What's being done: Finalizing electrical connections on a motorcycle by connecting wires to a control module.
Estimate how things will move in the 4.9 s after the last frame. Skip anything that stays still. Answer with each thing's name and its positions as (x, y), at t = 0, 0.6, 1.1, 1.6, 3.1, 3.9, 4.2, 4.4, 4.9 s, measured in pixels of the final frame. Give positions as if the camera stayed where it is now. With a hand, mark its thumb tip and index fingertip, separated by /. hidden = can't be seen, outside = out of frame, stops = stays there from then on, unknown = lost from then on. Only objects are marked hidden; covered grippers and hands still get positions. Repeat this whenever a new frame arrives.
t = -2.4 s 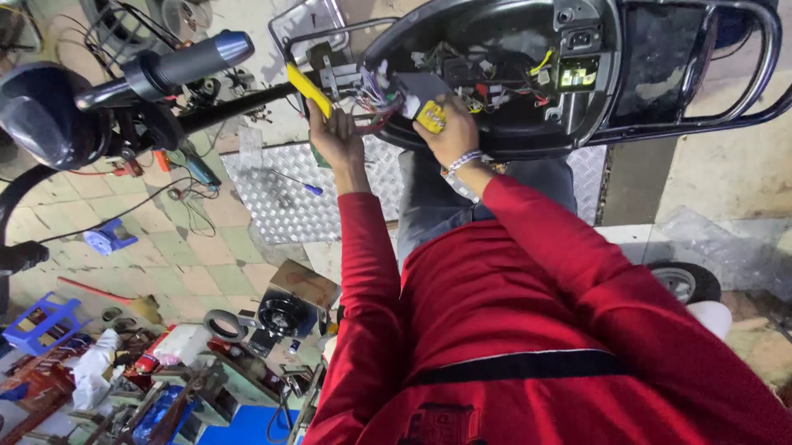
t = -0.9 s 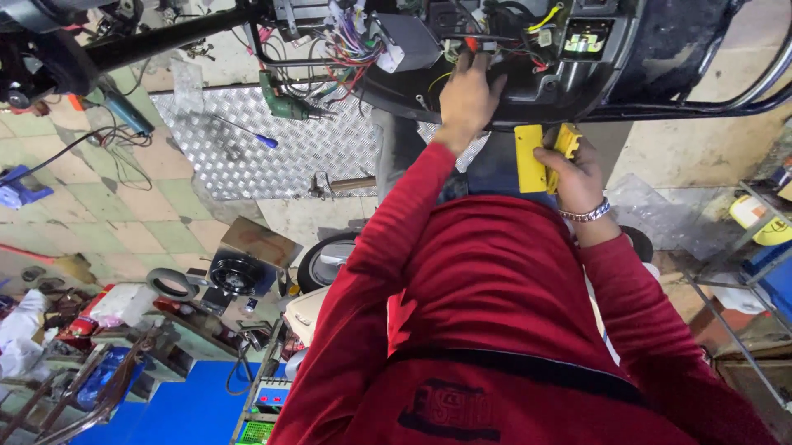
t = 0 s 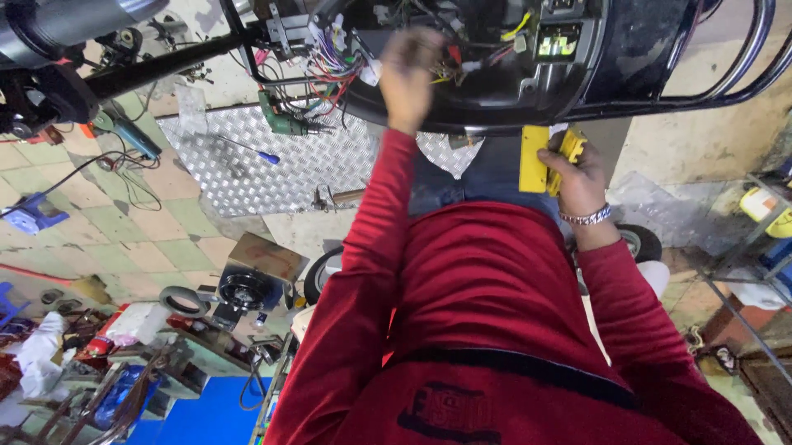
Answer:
flat yellow plastic cover: (533, 158) (526, 162) (525, 154) (521, 142) (669, 22) (624, 57) stops
yellow terminal block: (567, 155) (559, 158) (560, 152) (560, 146) (583, 170) (585, 168) (585, 162) (566, 149) (548, 134)
black wire with ring terminal: (395, 109) (395, 109) (395, 109) (395, 109) (395, 109) (395, 109) (395, 110) (395, 110) (375, 120)
left hand: (434, 41)/(435, 40) (447, 37)/(440, 34) (440, 43)/(441, 38) (448, 72)/(447, 64) (634, 37)/outside (634, 61)/(640, 32) (419, 122)/(396, 113) (416, 120)/(399, 113) (414, 164)/(406, 148)
right hand: (540, 153)/(552, 142) (533, 155)/(542, 146) (532, 151)/(543, 141) (526, 149)/(543, 134) (573, 165)/(594, 148) (574, 163)/(590, 149) (565, 156)/(590, 143) (537, 145)/(560, 133) (531, 133)/(545, 113)

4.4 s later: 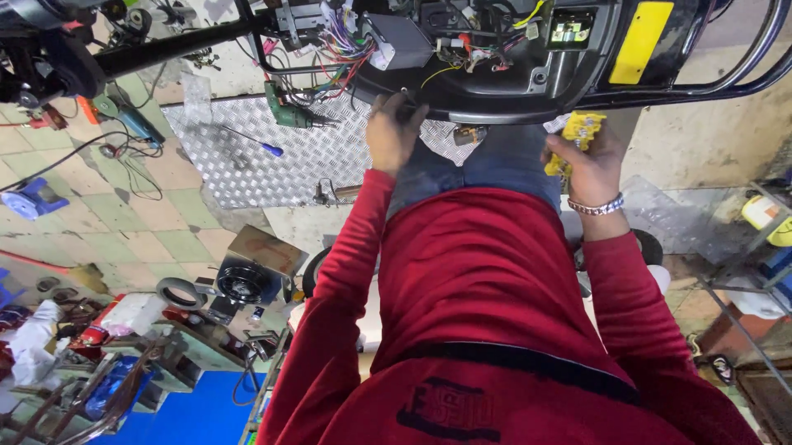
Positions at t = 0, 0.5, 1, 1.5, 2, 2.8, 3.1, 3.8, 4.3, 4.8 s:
yellow terminal block: (575, 140) (559, 122) (458, 104) (400, 82) (457, 68) (431, 90) stops
black wire with ring terminal: (406, 96) (387, 103) (368, 110) (347, 117) (413, 69) (412, 82) stops
left hand: (426, 108)/(410, 101) (423, 151)/(416, 135) (338, 109)/(322, 103) (357, 117)/(335, 90) (409, 77)/(401, 71) (422, 72)/(411, 71) (424, 69)/(413, 67) (419, 72)/(410, 72) (419, 61)/(407, 72) (421, 65)/(406, 62)
right hand: (546, 136)/(570, 124) (542, 121)/(557, 101) (426, 132)/(434, 108) (370, 106)/(379, 95) (447, 76)/(453, 47) (414, 100)/(428, 70) stops

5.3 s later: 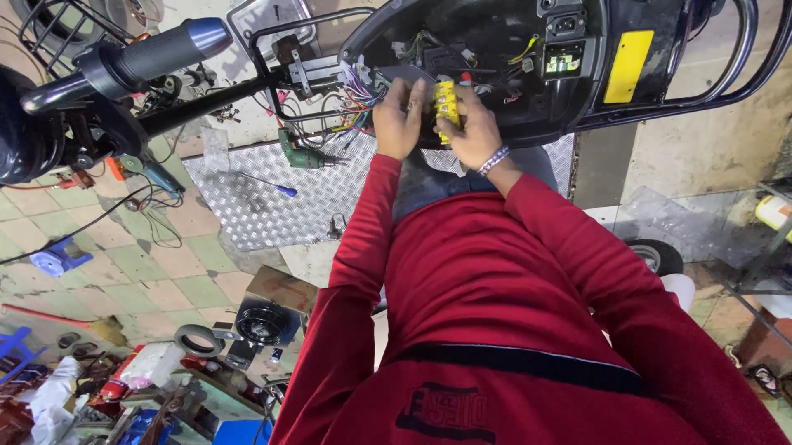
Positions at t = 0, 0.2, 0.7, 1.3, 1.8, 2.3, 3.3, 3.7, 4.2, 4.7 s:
yellow terminal block: (447, 109) (454, 106) (447, 110) (451, 109) (449, 113) (445, 129) (445, 121) (446, 124) (460, 116) (465, 114)
black wire with ring terminal: hidden hidden hidden (412, 130) (413, 130) (422, 119) (423, 107) (428, 108) (450, 94) (458, 91)
left hand: (421, 85)/(412, 104) (410, 80)/(403, 78) (360, 66)/(409, 52) (353, 110)/(366, 97) (391, 132)/(404, 125) (426, 122)/(423, 116) (424, 113)/(427, 107) (431, 116)/(428, 118) (450, 97)/(447, 99) (457, 92)/(456, 95)
right hand: (441, 121)/(447, 87) (446, 118)/(455, 87) (439, 121)/(444, 93) (442, 116)/(440, 92) (431, 125)/(437, 93) (427, 141)/(431, 110) (532, 108)/(519, 84) (495, 100)/(488, 98) (479, 91)/(475, 75) (471, 97)/(477, 83)

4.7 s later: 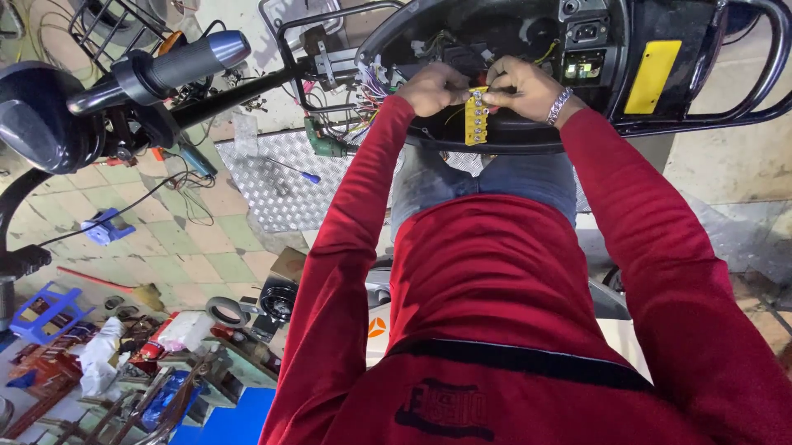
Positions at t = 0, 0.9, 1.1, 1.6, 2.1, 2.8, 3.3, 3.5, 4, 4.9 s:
left hand: (469, 94)/(468, 96) (467, 104)/(467, 102) (468, 104)/(468, 102) (457, 90)/(451, 79) (478, 102)/(478, 95) (481, 108)/(477, 103) (476, 107)/(481, 104) (481, 111)/(482, 106) (478, 104)/(482, 93) (482, 114)/(490, 92)
right hand: (482, 100)/(490, 85) (485, 103)/(482, 94) (483, 99)/(483, 96) (481, 101)/(476, 96) (484, 104)/(480, 92) (479, 105)/(485, 101) (482, 106)/(484, 103) (483, 104)/(484, 102) (488, 96)/(490, 99) (483, 98)/(477, 91)

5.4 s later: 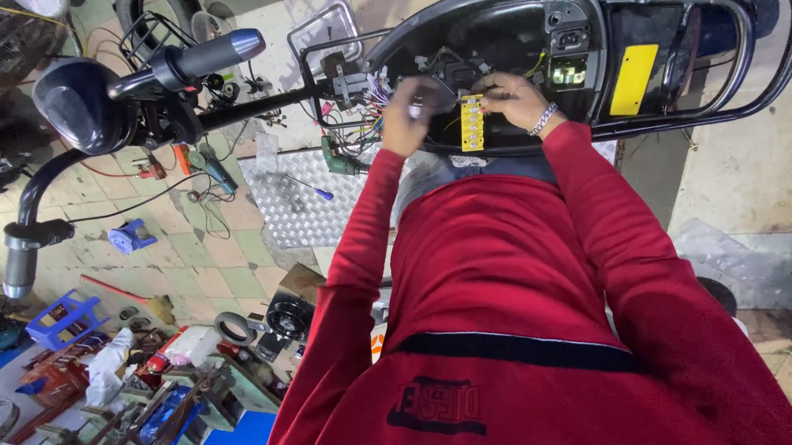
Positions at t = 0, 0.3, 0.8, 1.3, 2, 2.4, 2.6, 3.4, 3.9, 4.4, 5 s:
red wire with ring terminal: hidden (395, 123) (395, 123) (390, 121) (386, 105) (402, 126) (414, 145) (413, 129) (419, 129) (401, 117) (401, 116)
left hand: (426, 105)/(435, 88) (411, 143)/(412, 145) (360, 142)/(361, 135) (386, 138)/(381, 131) (400, 130)/(396, 114) (391, 135)/(400, 134) (409, 151)/(433, 148) (411, 136)/(427, 116) (444, 145)/(443, 153) (435, 129)/(433, 118) (449, 140)/(444, 119)

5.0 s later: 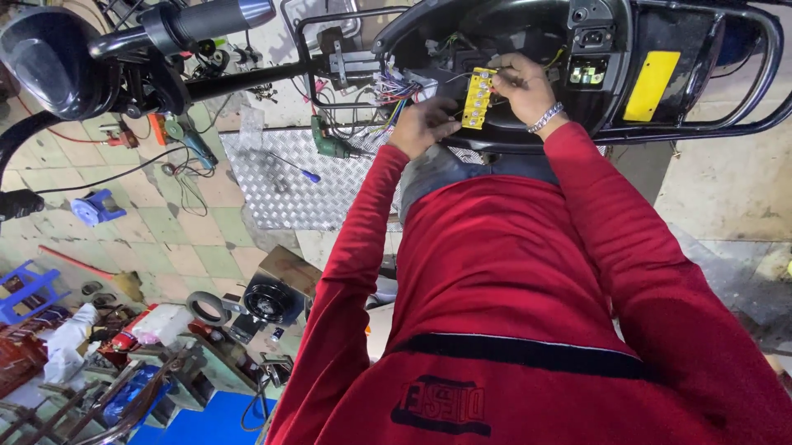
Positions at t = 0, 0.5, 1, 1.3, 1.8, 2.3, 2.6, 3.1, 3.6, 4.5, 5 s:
left hand: (460, 129)/(457, 106) (472, 123)/(469, 113) (466, 119)/(463, 113) stops
right hand: (491, 79)/(488, 67) (471, 116)/(474, 108) (466, 113)/(467, 110) (465, 116)/(465, 110) (466, 117)/(466, 111) (473, 110)/(472, 105) (472, 110)/(472, 107) (471, 110)/(471, 106) (471, 110)/(471, 109) stops

